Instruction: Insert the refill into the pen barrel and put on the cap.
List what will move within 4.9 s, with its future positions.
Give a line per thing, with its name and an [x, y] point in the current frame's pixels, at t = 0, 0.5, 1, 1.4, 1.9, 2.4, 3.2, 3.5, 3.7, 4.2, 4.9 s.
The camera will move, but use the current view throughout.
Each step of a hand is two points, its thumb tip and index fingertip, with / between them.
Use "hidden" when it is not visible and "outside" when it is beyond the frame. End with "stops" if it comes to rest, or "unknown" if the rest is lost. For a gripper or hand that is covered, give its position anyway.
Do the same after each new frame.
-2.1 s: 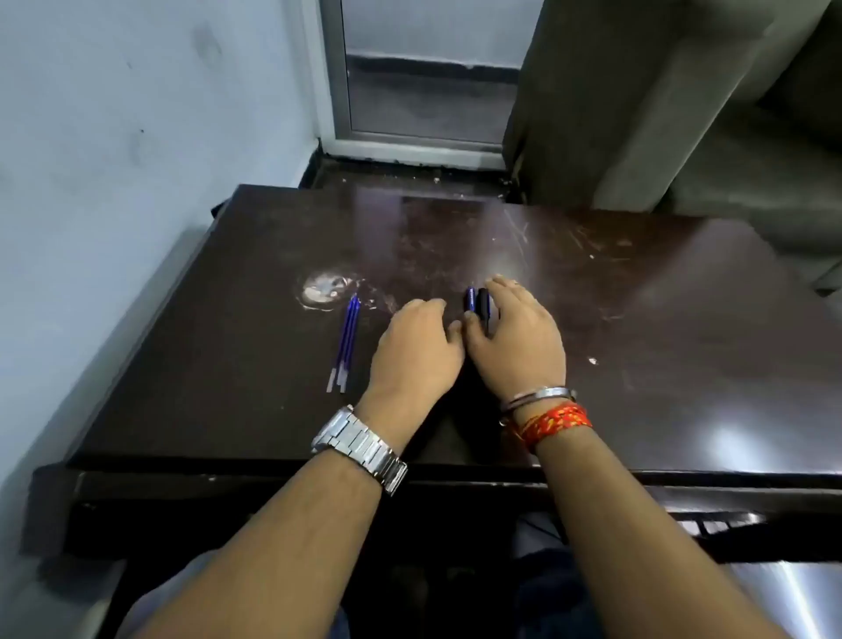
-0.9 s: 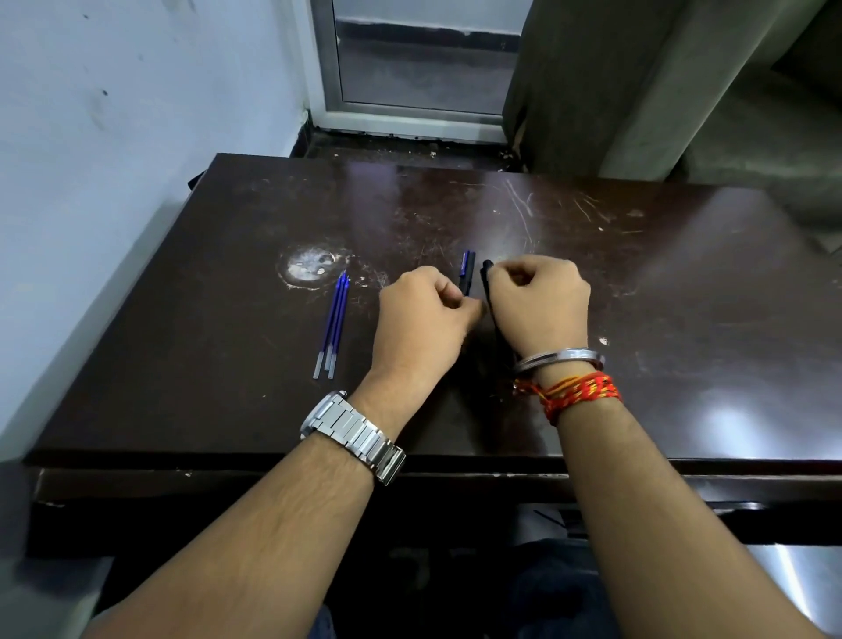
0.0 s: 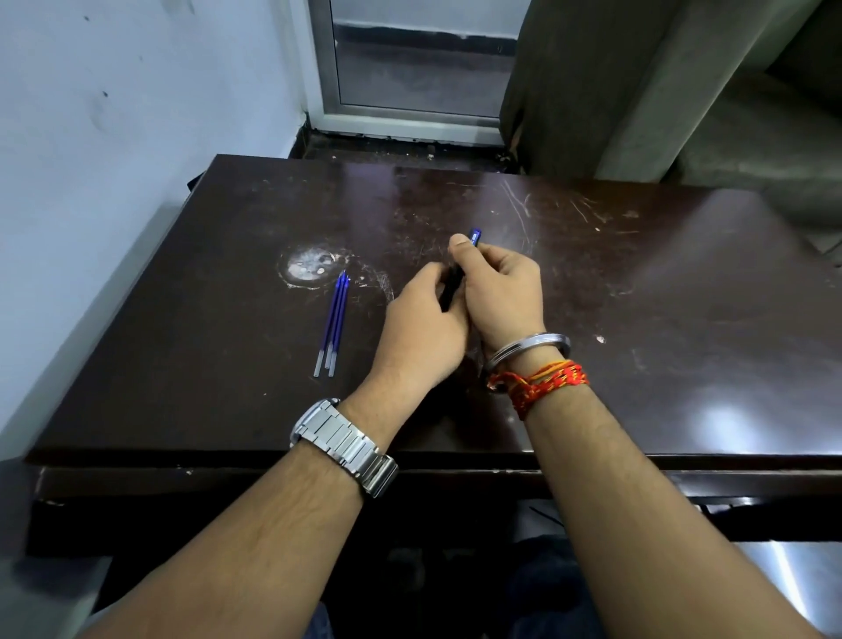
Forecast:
black pen barrel: [449, 290] [436, 338] [449, 305] stops
black pen cap with blue clip: [471, 242] [543, 283] hidden hidden hidden hidden hidden hidden hidden hidden hidden
black pen grip with blue tip: hidden [439, 283] [456, 275] [450, 265] [458, 256] [452, 258] [446, 256] [447, 258] [448, 256] [447, 258] [455, 256]
left hand: [465, 277]/[470, 281] [451, 302]/[445, 307] [468, 295]/[446, 288] [449, 297]/[428, 257] [469, 296]/[445, 301] [450, 296]/[444, 325] [445, 294]/[448, 312] [446, 294]/[448, 309] [450, 293]/[452, 306] stops
right hand: [457, 235]/[453, 275] [537, 283]/[545, 296] [462, 244]/[470, 293] [428, 270]/[440, 291] [439, 261]/[443, 278] [437, 262]/[441, 279] [443, 265]/[454, 248] [444, 261]/[455, 250] [445, 255]/[457, 248] [457, 263]/[459, 247] [463, 256]/[469, 241]

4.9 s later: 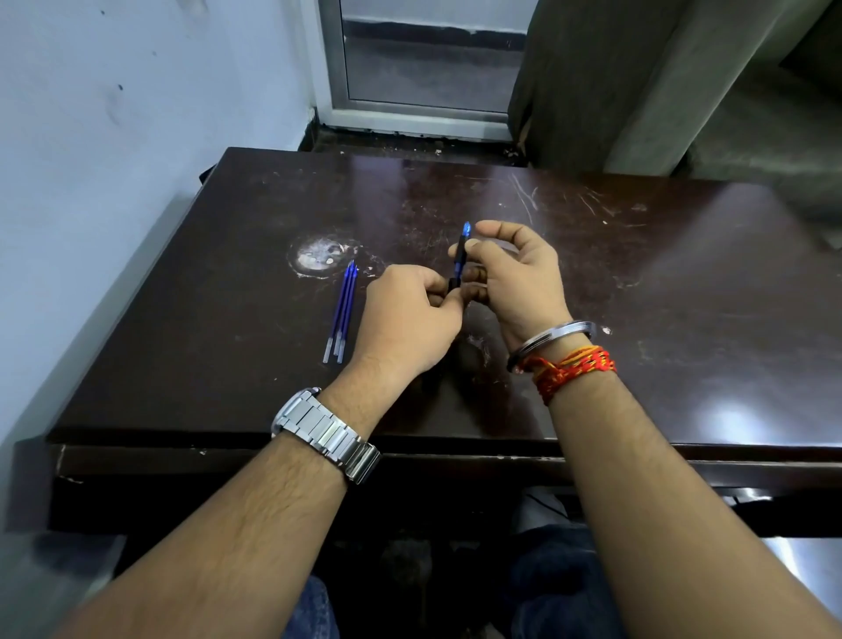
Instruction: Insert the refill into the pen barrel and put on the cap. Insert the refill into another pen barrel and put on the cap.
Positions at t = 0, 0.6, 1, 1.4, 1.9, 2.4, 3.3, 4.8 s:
black pen barrel: [453, 290] [436, 333] [436, 334] [442, 329] [438, 305] [440, 311] [424, 335] hidden
black pen cap with blue clip: hidden hidden hidden hidden hidden hidden [540, 279] [549, 294]
black pen grip with blue tip: [463, 245] [487, 282] hidden hidden hidden hidden [495, 298] [495, 298]
blue ink refill: hidden [447, 268] [447, 271] [461, 263] [477, 281] [477, 307] [478, 314] [478, 314]
blue ink refill: [347, 314] [347, 314] [347, 314] [347, 314] [347, 314] [347, 314] [347, 314] [362, 297]
left hand: [461, 288]/[463, 296] [445, 302]/[441, 319] [445, 300]/[444, 315] [454, 299]/[451, 321] [474, 302]/[462, 322] [461, 318]/[439, 338] [443, 300]/[449, 315] [356, 304]/[348, 302]
right hand: [471, 246]/[477, 231] [480, 280]/[485, 282] [476, 280]/[480, 288] [448, 266]/[454, 289] [471, 244]/[473, 270] [471, 300]/[478, 302] [551, 271]/[546, 280] [448, 279]/[447, 288]

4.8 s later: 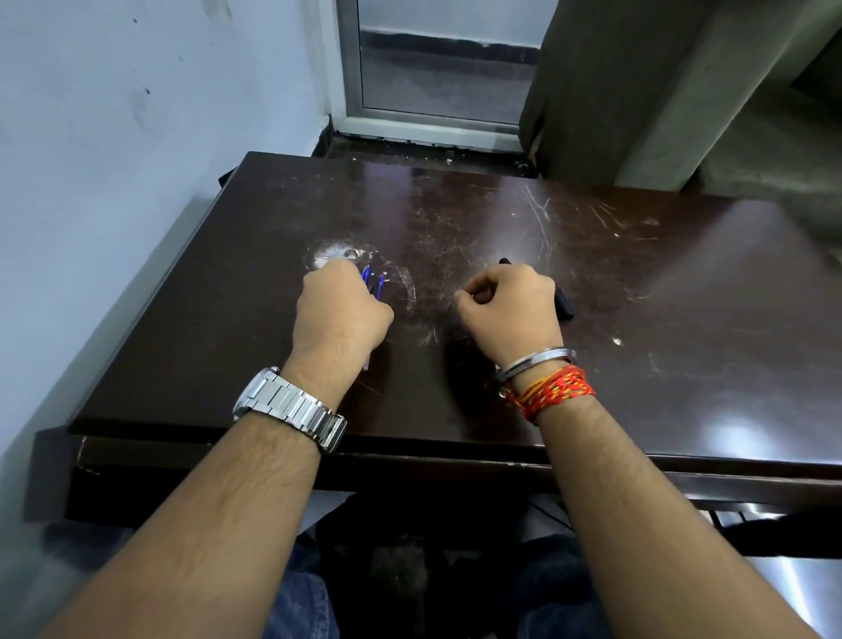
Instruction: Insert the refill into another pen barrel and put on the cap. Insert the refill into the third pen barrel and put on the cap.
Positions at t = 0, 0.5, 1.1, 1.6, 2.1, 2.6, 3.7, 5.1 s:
black pen barrel: hidden [398, 292] [430, 301] [436, 291] [426, 308] [438, 321] [441, 323] [455, 329]
black pen grip with blue tip: [509, 306] [509, 306] [509, 306] [509, 306] [509, 306] [509, 306] [502, 299] [486, 227]
blue ink refill: [378, 300] [410, 316] [495, 235] [458, 245] [437, 243] [445, 252] [451, 260] [471, 273]
left hand: [371, 307]/[363, 305] [411, 298]/[392, 314] [453, 310]/[451, 321] [458, 289]/[465, 306] [445, 268]/[455, 283] [458, 283]/[457, 284] [462, 294]/[456, 296] [480, 306]/[479, 298]
right hand: [463, 285]/[462, 294] [431, 281]/[437, 304] [503, 216]/[491, 235] [448, 248]/[449, 271] [547, 269]/[542, 273] [563, 300]/[564, 299] [505, 294]/[512, 286] [487, 234]/[486, 229]

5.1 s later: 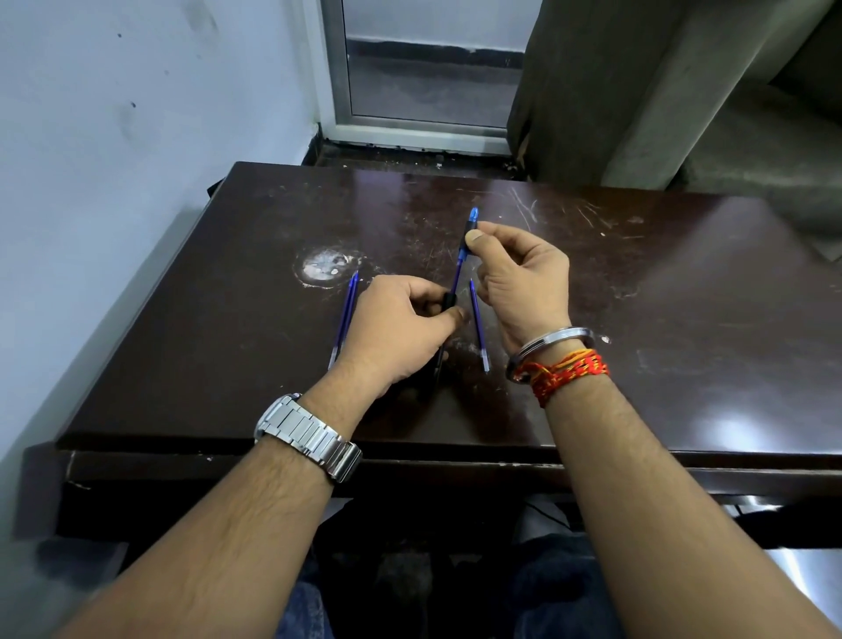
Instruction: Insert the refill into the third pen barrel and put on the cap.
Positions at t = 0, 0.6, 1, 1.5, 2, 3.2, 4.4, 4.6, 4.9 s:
black pen barrel: [443, 332] [434, 333] [433, 327] [438, 307] [439, 307] [434, 306] stops
black pen grip with blue tip: [470, 231] [445, 255] [446, 254] [449, 258] [448, 261] [441, 262] stops
left hand: [467, 309]/[467, 301] [455, 297]/[455, 294] [455, 291]/[449, 286] [463, 299]/[450, 301] [460, 302]/[448, 304] [456, 304]/[443, 304] [448, 299]/[436, 300] [446, 301]/[436, 300] [442, 301]/[433, 308]
right hand: [472, 237]/[471, 232] [446, 263]/[435, 268] [433, 261]/[451, 273] [432, 268]/[442, 261] [430, 272]/[444, 264] [430, 269]/[437, 266] stops

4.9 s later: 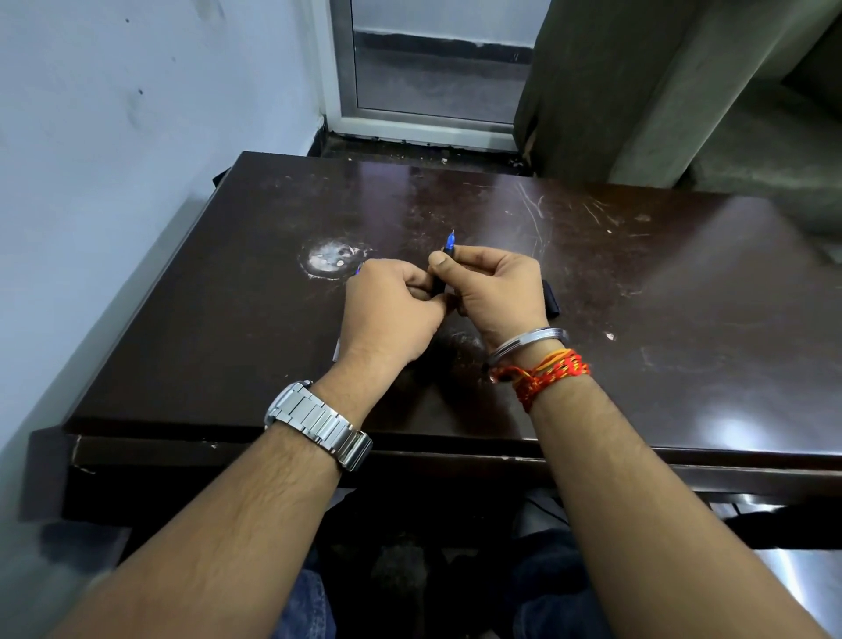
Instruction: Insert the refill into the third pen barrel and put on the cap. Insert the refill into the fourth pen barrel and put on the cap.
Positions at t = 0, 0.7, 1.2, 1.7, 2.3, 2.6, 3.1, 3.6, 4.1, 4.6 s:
black pen barrel: [437, 294] [431, 324] [437, 330] [447, 328] [454, 322] [437, 314] [443, 288] [341, 272] [334, 287] [332, 299]
black pen cap with blue clip: [551, 299] [542, 272] [536, 254] [481, 234] [490, 217] [451, 239] [458, 248] [356, 247] [341, 270] [344, 261]
black pen grip with blue tip: [447, 253] [437, 260] [446, 262] [459, 266] [465, 268] hidden hidden hidden hidden hidden
second black pen: hidden [511, 308] [511, 308] hidden hidden hidden hidden hidden hidden [504, 278]
left hand: [448, 294]/[438, 301] [446, 300]/[433, 294] [456, 305]/[442, 297] [463, 308]/[455, 302] [467, 309]/[463, 304] [452, 286]/[449, 287] [448, 284]/[437, 263] [349, 262]/[351, 278] [335, 289]/[330, 295] [368, 267]/[350, 275]
right hand: [436, 258]/[438, 260] [548, 284]/[540, 282] [537, 266]/[534, 256] [473, 244]/[485, 225] [485, 226]/[498, 210] [450, 249]/[461, 214] [461, 256]/[452, 225] [459, 254]/[467, 231] [480, 269]/[469, 262] [501, 289]/[491, 294]

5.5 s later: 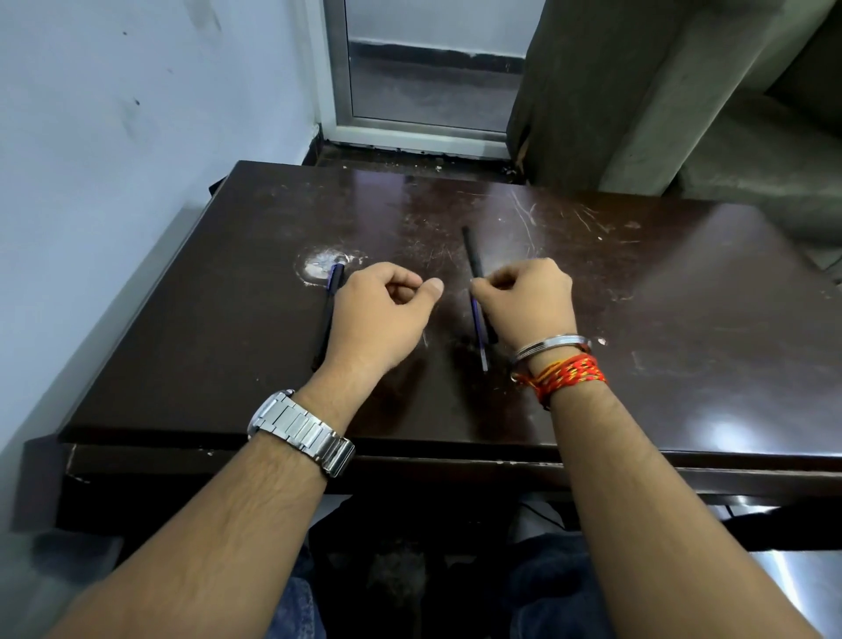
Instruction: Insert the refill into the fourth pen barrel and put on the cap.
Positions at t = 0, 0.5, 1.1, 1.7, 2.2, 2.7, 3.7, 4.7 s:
second black pen: [479, 279] [403, 281] [426, 304] [431, 324] [441, 314] stops
second black pen cap with blue clip: [470, 242] [406, 238] [483, 216] [527, 291] hidden hidden [536, 300] [536, 300]
left hand: [437, 278]/[425, 289] [411, 262]/[434, 271] [445, 292]/[437, 303] [446, 302]/[435, 300] [456, 303]/[429, 286] [454, 295]/[413, 264] [449, 296]/[407, 271] [448, 298]/[409, 273]
right hand: [476, 279]/[480, 294] [433, 272]/[431, 284] [479, 220]/[472, 230] [538, 287]/[539, 306] [434, 260]/[445, 293] [445, 254]/[434, 279] [441, 256]/[450, 248] [451, 268]/[453, 248]

